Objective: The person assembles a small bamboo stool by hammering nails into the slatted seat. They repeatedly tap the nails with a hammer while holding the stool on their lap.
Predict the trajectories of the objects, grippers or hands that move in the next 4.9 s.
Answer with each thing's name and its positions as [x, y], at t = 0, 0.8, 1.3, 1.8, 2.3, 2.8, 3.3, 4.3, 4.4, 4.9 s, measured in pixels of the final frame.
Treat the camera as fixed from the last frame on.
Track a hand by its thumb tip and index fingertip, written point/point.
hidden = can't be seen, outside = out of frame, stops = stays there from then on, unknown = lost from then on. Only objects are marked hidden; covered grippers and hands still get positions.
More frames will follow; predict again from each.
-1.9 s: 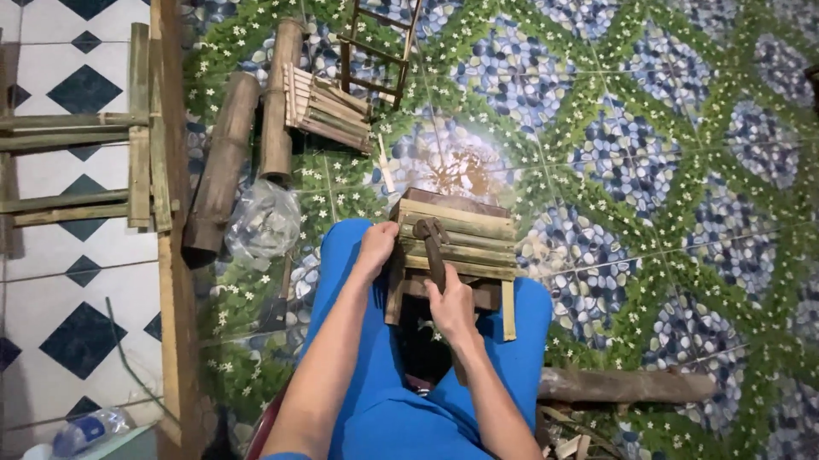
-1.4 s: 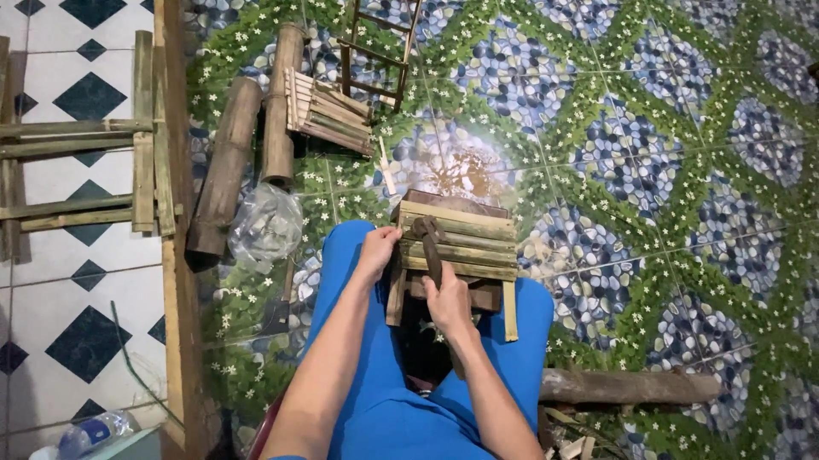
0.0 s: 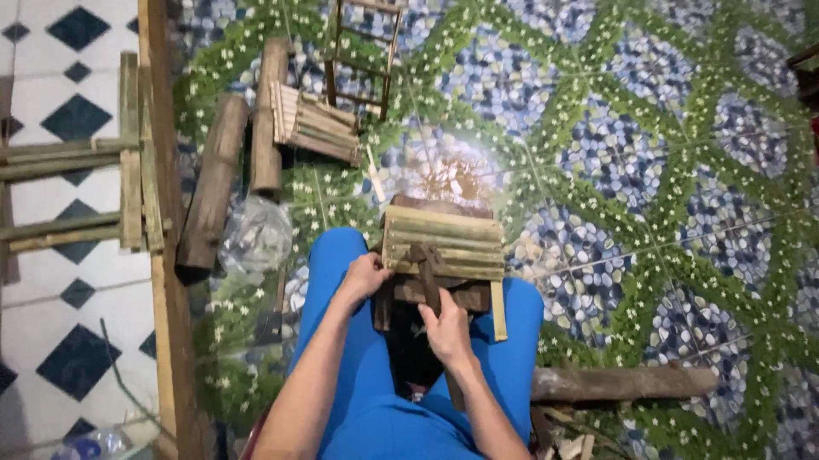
claw hammer with wooden handle: [433, 298] [419, 301] [424, 294] [425, 284] [474, 298] [520, 316] [515, 322] stops
left hand: [390, 275]/[385, 267] [396, 280]/[397, 267] [400, 280]/[401, 267] [395, 273]/[395, 252] [396, 219]/[392, 224] [395, 206]/[387, 229] [396, 208]/[385, 228] [402, 208]/[388, 191] [432, 216]/[425, 188] [480, 252]/[471, 215]
right hand: [421, 308]/[427, 295] [410, 311]/[419, 297] [414, 305]/[423, 291] [415, 295]/[430, 279] [463, 300]/[466, 291] [511, 306]/[516, 309] [506, 312]/[510, 312] stops

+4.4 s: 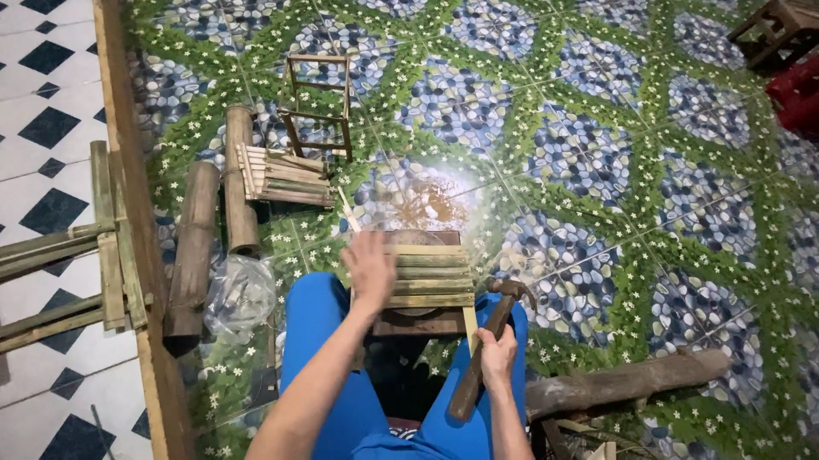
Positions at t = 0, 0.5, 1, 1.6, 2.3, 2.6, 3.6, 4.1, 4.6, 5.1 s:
claw hammer with wooden handle: [490, 337] [489, 336] [497, 322] [476, 289] [481, 302] [480, 302] [481, 316] [486, 319] [488, 324] [484, 326]
left hand: [392, 249]/[381, 223] [443, 276]/[429, 241] [442, 271]/[427, 239] stops
right hand: [482, 329]/[486, 327] [480, 330]/[484, 327] [486, 320]/[490, 317] [465, 293]/[477, 273] [471, 308]/[482, 288] [467, 307]/[479, 289] [469, 320]/[479, 301] [476, 325]/[487, 307] [480, 330]/[487, 312] [471, 328]/[484, 313]

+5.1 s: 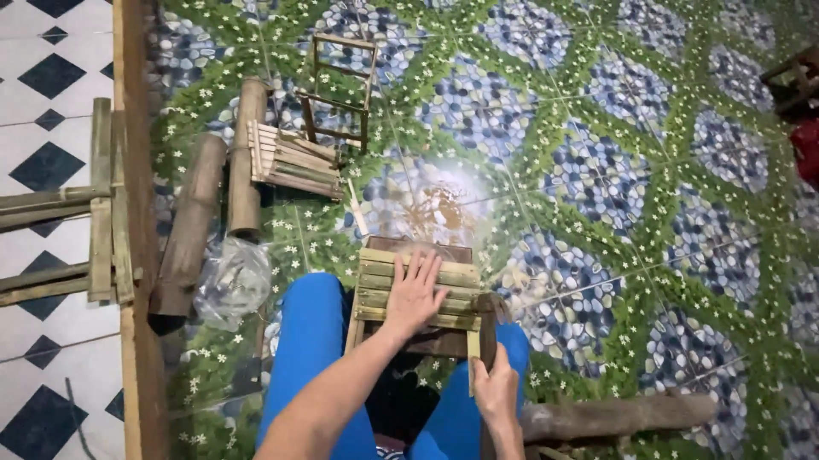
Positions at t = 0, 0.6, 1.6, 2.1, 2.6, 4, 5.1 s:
claw hammer with wooden handle: [489, 355] [490, 362] [490, 376] [487, 391] [458, 393] [428, 362] [388, 307]
left hand: [451, 289]/[441, 255] [450, 289]/[441, 255] [452, 289]/[443, 255] [435, 276]/[429, 244] [364, 255]/[365, 255] [359, 253]/[355, 274] [362, 256]/[367, 259]
right hand: [476, 357]/[490, 341] [480, 367]/[500, 350] [479, 377]/[485, 360] [475, 396]/[476, 391] [446, 403]/[448, 391] [413, 369]/[424, 343] [380, 316]/[389, 295]

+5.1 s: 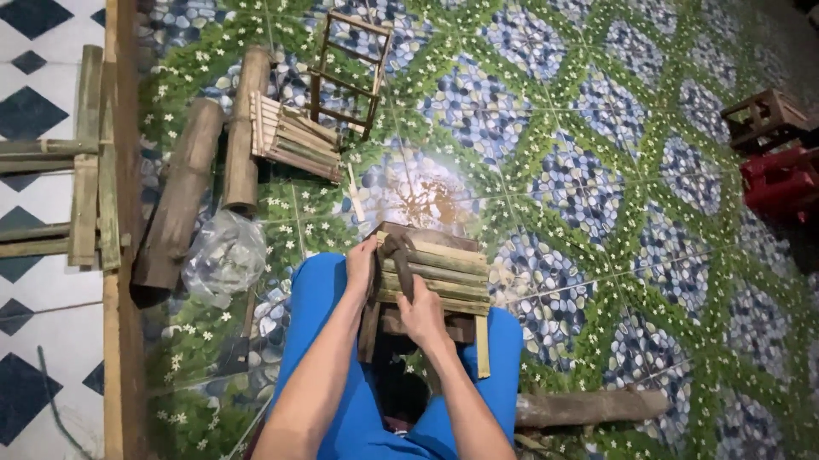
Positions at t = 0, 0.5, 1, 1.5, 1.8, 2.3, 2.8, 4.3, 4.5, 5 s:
claw hammer with wooden handle: [408, 287] [420, 296] [413, 302] [413, 316] [412, 316] [413, 327] [410, 332] [446, 342] [448, 339] [437, 341]
left hand: [376, 238]/[378, 242] [370, 246]/[369, 247] [376, 254]/[373, 252] [377, 261]/[375, 262] [374, 261]/[373, 262] [378, 271]/[374, 269] [372, 274]/[375, 273] [378, 290]/[376, 290] [388, 286]/[386, 297] [386, 287]/[381, 298]
right hand: [401, 295]/[408, 276] [410, 304]/[421, 284] [402, 310]/[412, 293] [405, 328]/[416, 306] [405, 326]/[410, 309] [406, 333]/[412, 315] [402, 341]/[411, 320] [437, 347]/[454, 327] [438, 346]/[453, 325] [429, 346]/[437, 327]

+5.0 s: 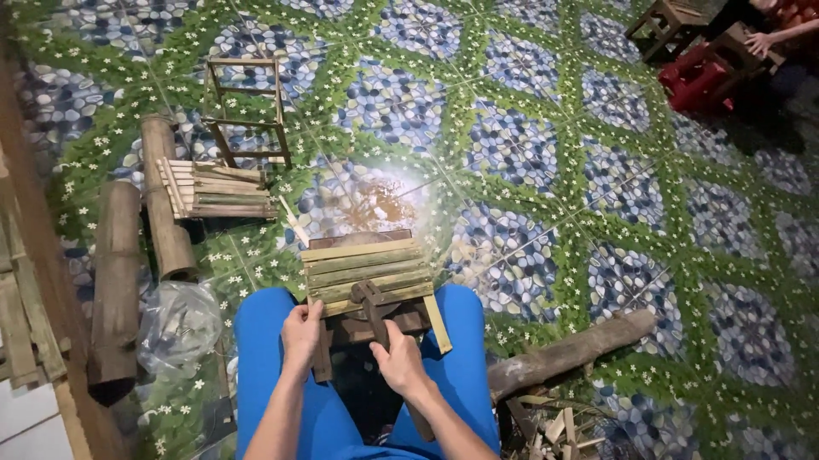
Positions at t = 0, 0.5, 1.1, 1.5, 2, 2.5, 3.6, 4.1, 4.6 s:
claw hammer with wooden handle: [381, 336] [382, 335] [382, 335] [383, 336] [383, 336] [360, 317] [343, 308] [345, 294] [342, 286]
left hand: [317, 302]/[320, 314] [315, 292]/[305, 293] [312, 285]/[304, 310] [312, 285]/[312, 305] [309, 280]/[306, 301] [305, 280]/[314, 283] [310, 270]/[311, 272] [305, 262]/[304, 264] [303, 259]/[303, 262]
right hand: [372, 343]/[379, 322] [373, 343]/[377, 325] [372, 343]/[376, 327] [373, 344]/[377, 330] [374, 344]/[388, 319] [353, 328]/[358, 303] [337, 319]/[346, 301] [339, 304]/[349, 286] [336, 294]/[346, 277]

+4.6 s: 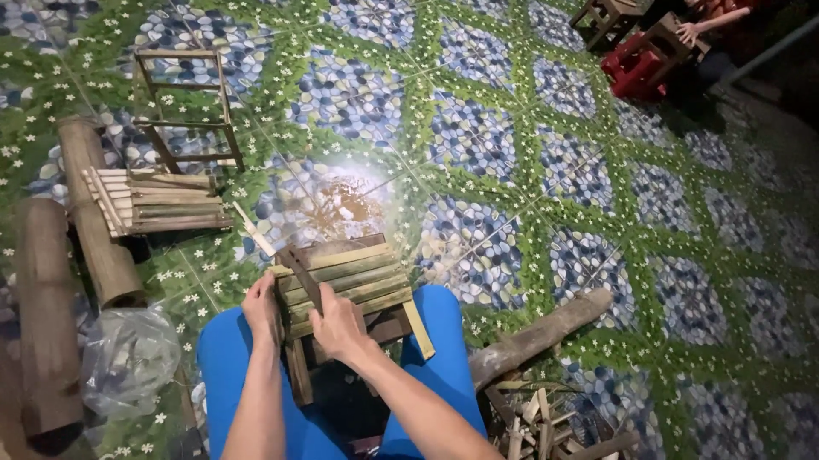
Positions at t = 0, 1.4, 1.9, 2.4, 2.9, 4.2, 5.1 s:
claw hammer with wooden handle: [319, 302] [338, 312] [430, 338] [424, 285] [412, 277] [413, 306] [423, 325]
left hand: [271, 274]/[270, 277] [276, 271]/[280, 277] [307, 274]/[282, 259] [383, 268]/[367, 244] [379, 269]/[366, 243] [367, 278]/[344, 247] [366, 276]/[345, 242]
right hand: [312, 311]/[322, 291] [326, 326]/[331, 311] [415, 335]/[419, 329] [413, 293]/[413, 284] [405, 281]/[412, 268] [403, 315]/[408, 301] [413, 328]/[426, 306]

